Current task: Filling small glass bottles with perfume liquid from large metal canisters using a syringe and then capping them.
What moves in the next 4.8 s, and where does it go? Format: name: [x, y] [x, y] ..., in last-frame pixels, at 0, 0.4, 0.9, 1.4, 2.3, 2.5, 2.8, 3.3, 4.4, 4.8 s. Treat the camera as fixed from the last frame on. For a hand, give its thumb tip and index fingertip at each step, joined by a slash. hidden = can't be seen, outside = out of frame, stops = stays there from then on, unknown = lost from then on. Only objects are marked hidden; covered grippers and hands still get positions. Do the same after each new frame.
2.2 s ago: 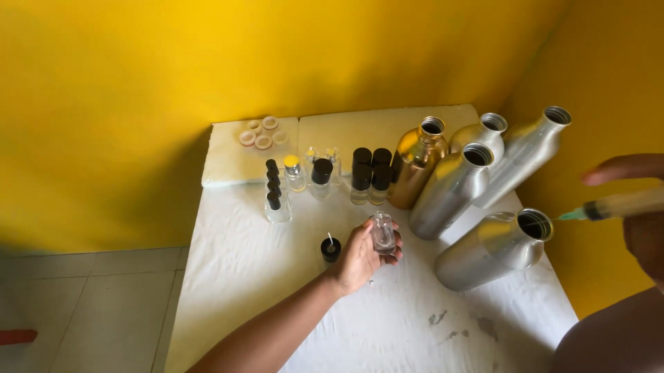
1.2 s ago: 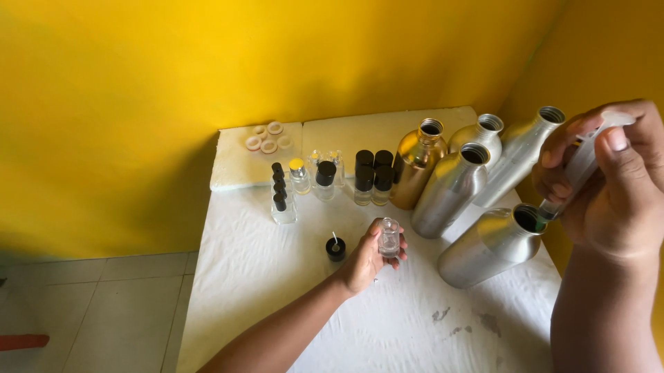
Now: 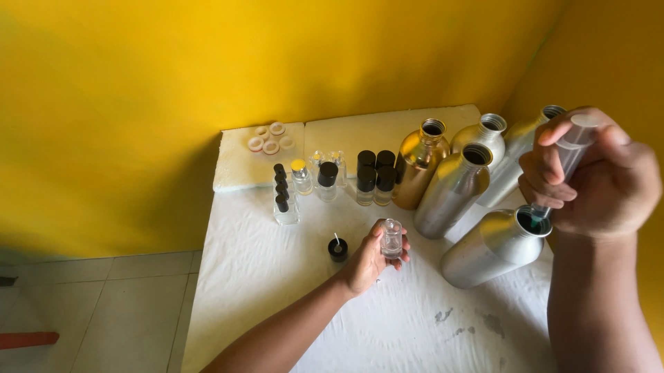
clear plastic syringe: [562, 164] [548, 166] [551, 158] [559, 160] [545, 167] [544, 181] [539, 181] [551, 173] [558, 183] [572, 157]
left hand: [378, 228]/[402, 230] [378, 229]/[402, 231] [380, 229]/[402, 232] [380, 232]/[402, 233] [383, 230]/[403, 231] [384, 232]/[402, 232] [384, 234]/[402, 231] [384, 234]/[402, 231] [386, 236]/[401, 232] [393, 243]/[401, 234]
right hand: [609, 135]/[554, 139] [575, 132]/[550, 139] [573, 133]/[554, 135] [600, 127]/[557, 127] [573, 136]/[544, 143] [565, 163]/[542, 177] [563, 168]/[536, 181] [576, 156]/[550, 168] [586, 170]/[551, 178] [617, 129]/[575, 124]

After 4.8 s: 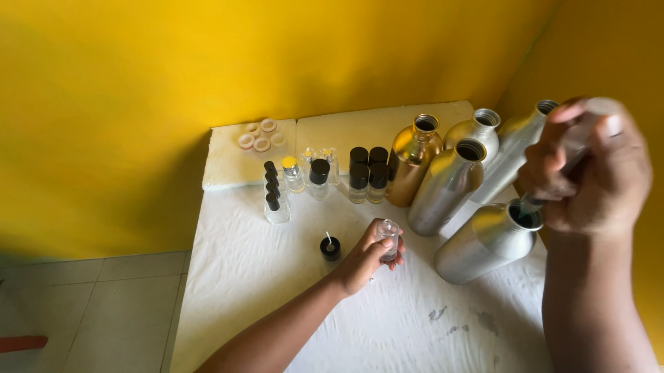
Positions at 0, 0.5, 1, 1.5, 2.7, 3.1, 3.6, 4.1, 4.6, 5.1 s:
clear plastic syringe: [569, 153] [622, 211] [557, 200] [464, 209] [469, 215] [472, 207] [476, 209] [473, 210] [527, 213] [582, 154]
small clear glass bottle: [387, 240] [394, 241] [402, 249] [403, 258] [409, 263] [411, 266] [411, 266] [406, 269] [402, 261] [400, 246]
left hand: [389, 243]/[396, 233] [405, 257]/[404, 227] [408, 269]/[414, 238] [410, 283]/[417, 246] [417, 286]/[420, 246] [421, 288]/[417, 251] [422, 285]/[422, 254] [415, 291]/[424, 257] [418, 275]/[413, 250] [410, 260]/[413, 240]
right hand: [614, 124]/[571, 119] outside/[661, 233] [552, 204]/[560, 202] [457, 191]/[496, 172] [457, 206]/[492, 183] [457, 199]/[488, 180] [463, 196]/[495, 181] [460, 200]/[491, 187] [533, 221]/[580, 187] [629, 150]/[591, 136]

